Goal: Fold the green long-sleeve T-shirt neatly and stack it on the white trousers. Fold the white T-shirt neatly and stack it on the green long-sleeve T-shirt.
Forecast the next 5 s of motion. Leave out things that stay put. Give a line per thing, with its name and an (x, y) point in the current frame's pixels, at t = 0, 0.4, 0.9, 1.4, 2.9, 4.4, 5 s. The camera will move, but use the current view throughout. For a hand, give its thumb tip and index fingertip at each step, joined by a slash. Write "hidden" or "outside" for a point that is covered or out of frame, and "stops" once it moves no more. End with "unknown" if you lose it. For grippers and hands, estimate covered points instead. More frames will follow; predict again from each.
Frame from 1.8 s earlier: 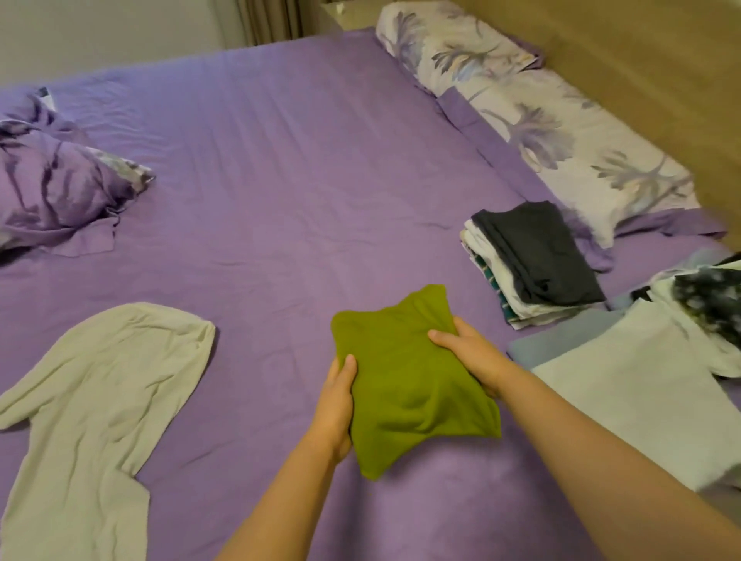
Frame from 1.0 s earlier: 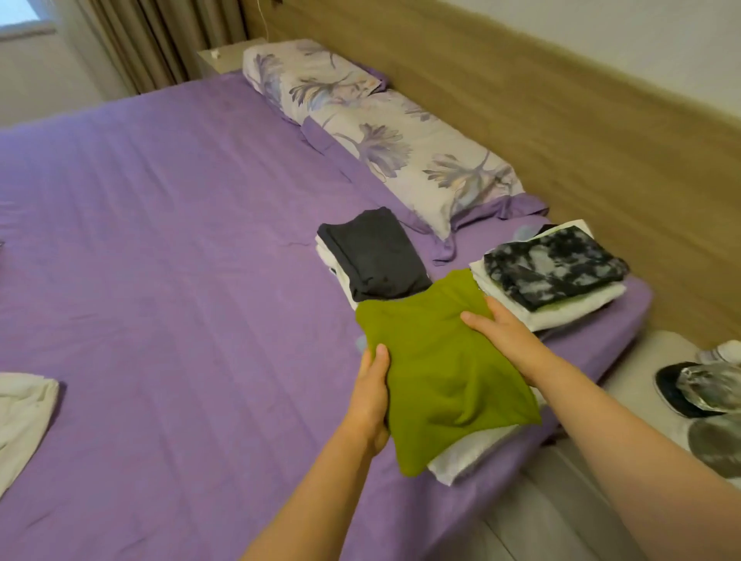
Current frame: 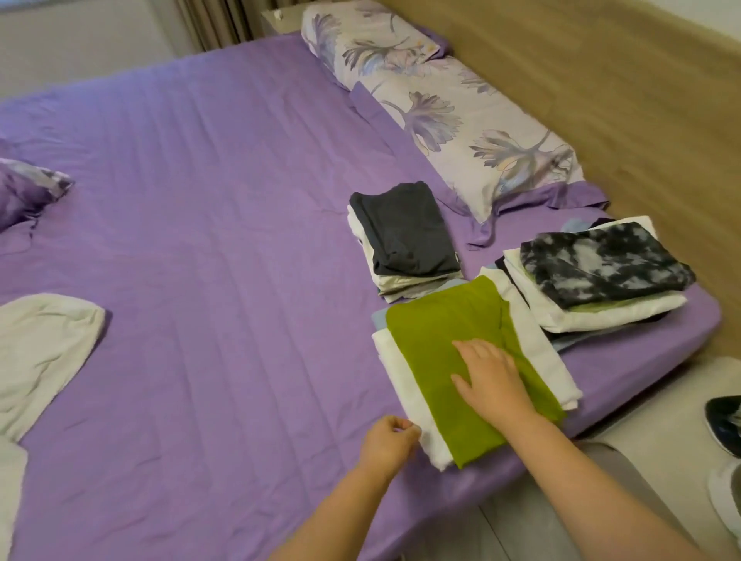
white V-neck T-shirt: (35, 364) (35, 364) (35, 364) (35, 364) outside hidden hidden
left hand: (416, 430)/(415, 434) (240, 438)/(241, 441) (29, 437)/(38, 439) outside outside unknown
right hand: (450, 369)/(453, 332) (286, 399)/(288, 371) (74, 410)/(92, 387) (55, 344)/(67, 332) outside unknown

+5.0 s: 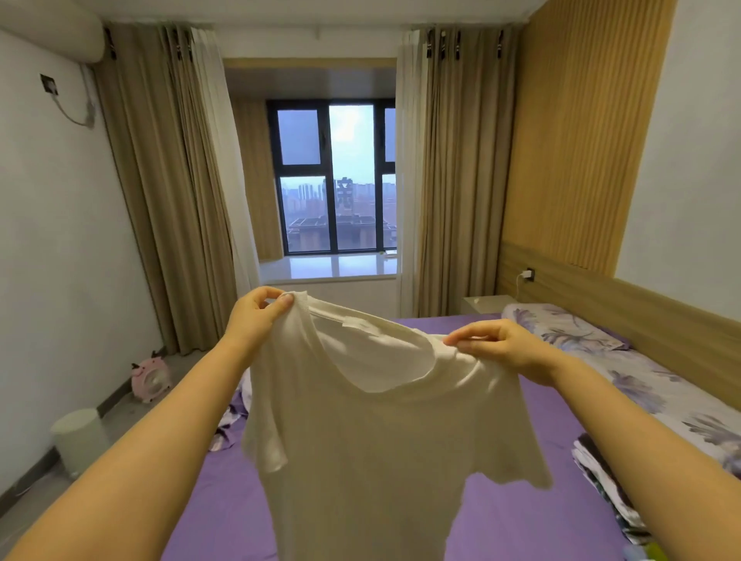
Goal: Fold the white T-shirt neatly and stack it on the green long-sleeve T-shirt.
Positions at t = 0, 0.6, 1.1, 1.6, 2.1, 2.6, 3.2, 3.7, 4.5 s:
white V-neck T-shirt: (376, 451) (408, 458) (409, 446) (412, 482) (412, 542) outside (401, 516) (404, 522) (410, 525)
left hand: (291, 293)/(292, 297) (324, 304)/(326, 307) (333, 307)/(336, 309) (318, 341)/(324, 346) (355, 433)/(350, 445) (359, 502)/(359, 506) (347, 451)/(344, 455) (399, 481)/(404, 478) (416, 474)/(406, 456)
right hand: (454, 344)/(443, 342) (481, 334)/(479, 336) (482, 327)/(474, 324) (470, 342)/(464, 343) (451, 423)/(462, 428) (456, 487)/(464, 500) (427, 447)/(435, 458) (436, 478)/(443, 473) (464, 475)/(469, 479)

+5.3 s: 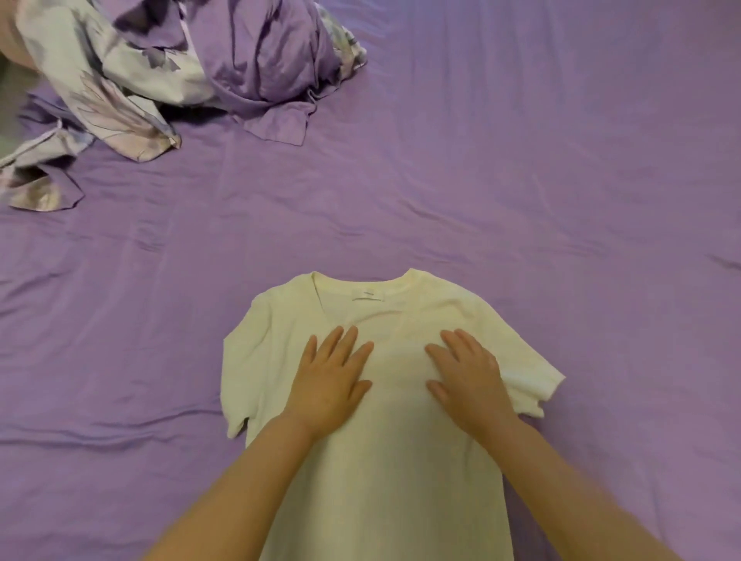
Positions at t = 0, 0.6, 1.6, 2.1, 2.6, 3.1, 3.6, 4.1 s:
white V-neck T-shirt: (391, 428) (351, 438) (370, 465) (364, 493) (361, 513) (363, 508) (369, 519) (369, 502)
left hand: (369, 374)/(368, 337) (257, 346)/(245, 347) (233, 450)/(216, 441) outside outside outside outside (413, 560)/(411, 523)
right hand: (425, 374)/(424, 339) (280, 374)/(275, 324) (274, 474)/(292, 414) outside/(307, 559) outside outside outside (514, 500)/(534, 467)

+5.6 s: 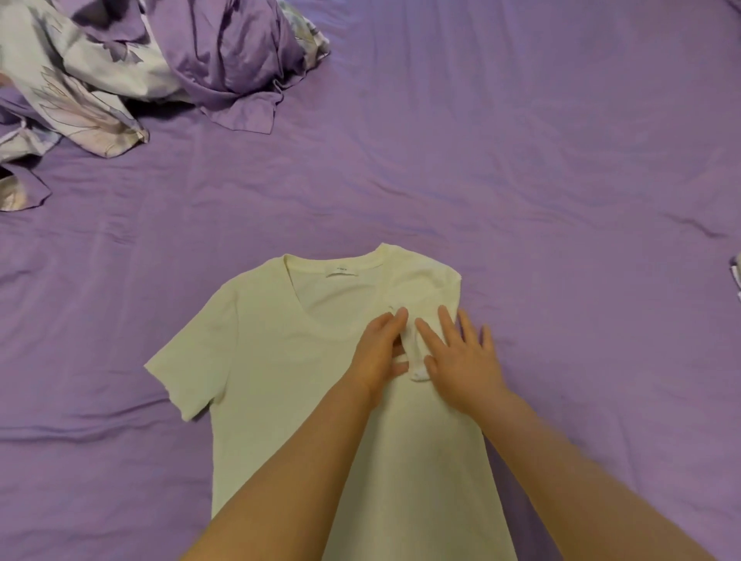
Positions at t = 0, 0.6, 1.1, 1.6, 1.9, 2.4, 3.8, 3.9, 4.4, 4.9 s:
white V-neck T-shirt: (342, 416) (334, 434) (352, 421) (365, 414) (376, 421) (376, 421) (359, 380) (358, 369) (365, 360) (364, 361)
left hand: (405, 310)/(414, 319) (207, 358)/(194, 328) (177, 357)/(161, 366) (250, 353)/(266, 320) (277, 373)/(268, 332) outside/(263, 511) (184, 439)/(182, 450) (187, 419)/(187, 427) (208, 324)/(221, 323) (250, 283)/(256, 285)
right hand: (426, 350)/(420, 311) (286, 378)/(293, 336) (226, 374)/(238, 324) (314, 443)/(320, 392) (316, 450)/(323, 392) outside/(340, 523) (408, 466)/(397, 472) (405, 431)/(398, 434) (404, 297)/(398, 295) (384, 274)/(402, 257)

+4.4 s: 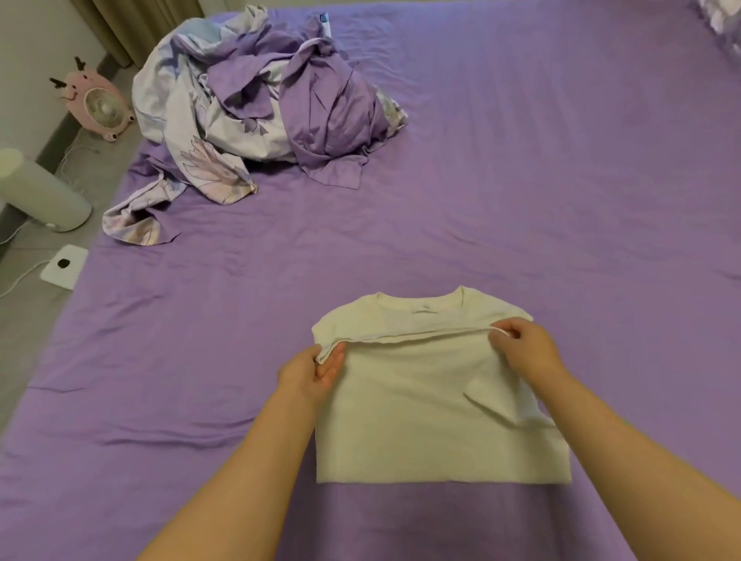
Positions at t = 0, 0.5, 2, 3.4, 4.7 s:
white V-neck T-shirt: (431, 391) (426, 394) (385, 380) (431, 431) outside
left hand: (327, 349)/(331, 349) (349, 316)/(356, 318) (345, 316)/(383, 322) (386, 431)/(391, 420) outside
right hand: (492, 334)/(487, 333) (467, 314)/(480, 299) (365, 374)/(357, 317) (468, 471)/(470, 405) outside

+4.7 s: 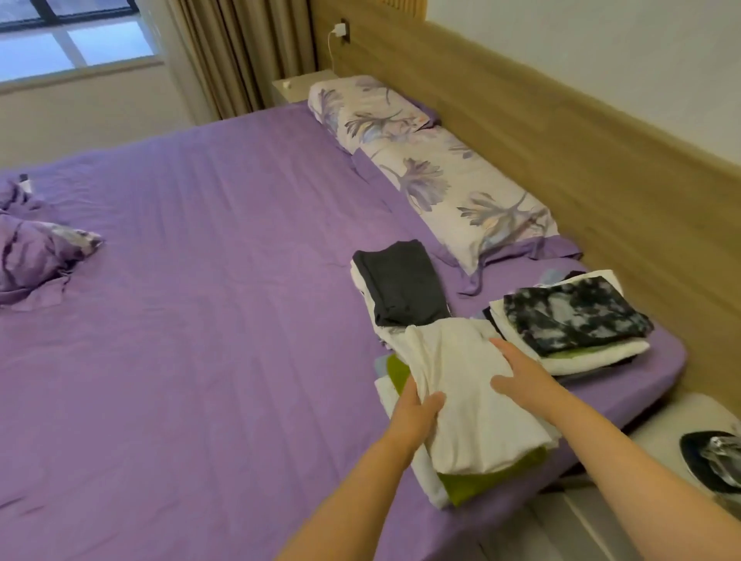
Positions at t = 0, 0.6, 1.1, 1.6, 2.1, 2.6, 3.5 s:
white V-neck T-shirt: (469, 393) (440, 420) stops
stack of folded clothes with dark gray top: (401, 285) (401, 285) (401, 285) (400, 307) (402, 300) (351, 309) (348, 484)
left hand: (443, 392)/(426, 366) (441, 387)/(416, 365) (385, 290)/(367, 294) (394, 276)/(380, 288) (384, 273)/(391, 296) (336, 290)/(353, 303) (326, 506)/(328, 507)
right hand: (491, 379)/(488, 338) (478, 388)/(461, 353) (429, 287)/(439, 275) (414, 287)/(439, 282) (416, 277)/(415, 290) (375, 281)/(377, 287) (377, 478)/(393, 435)

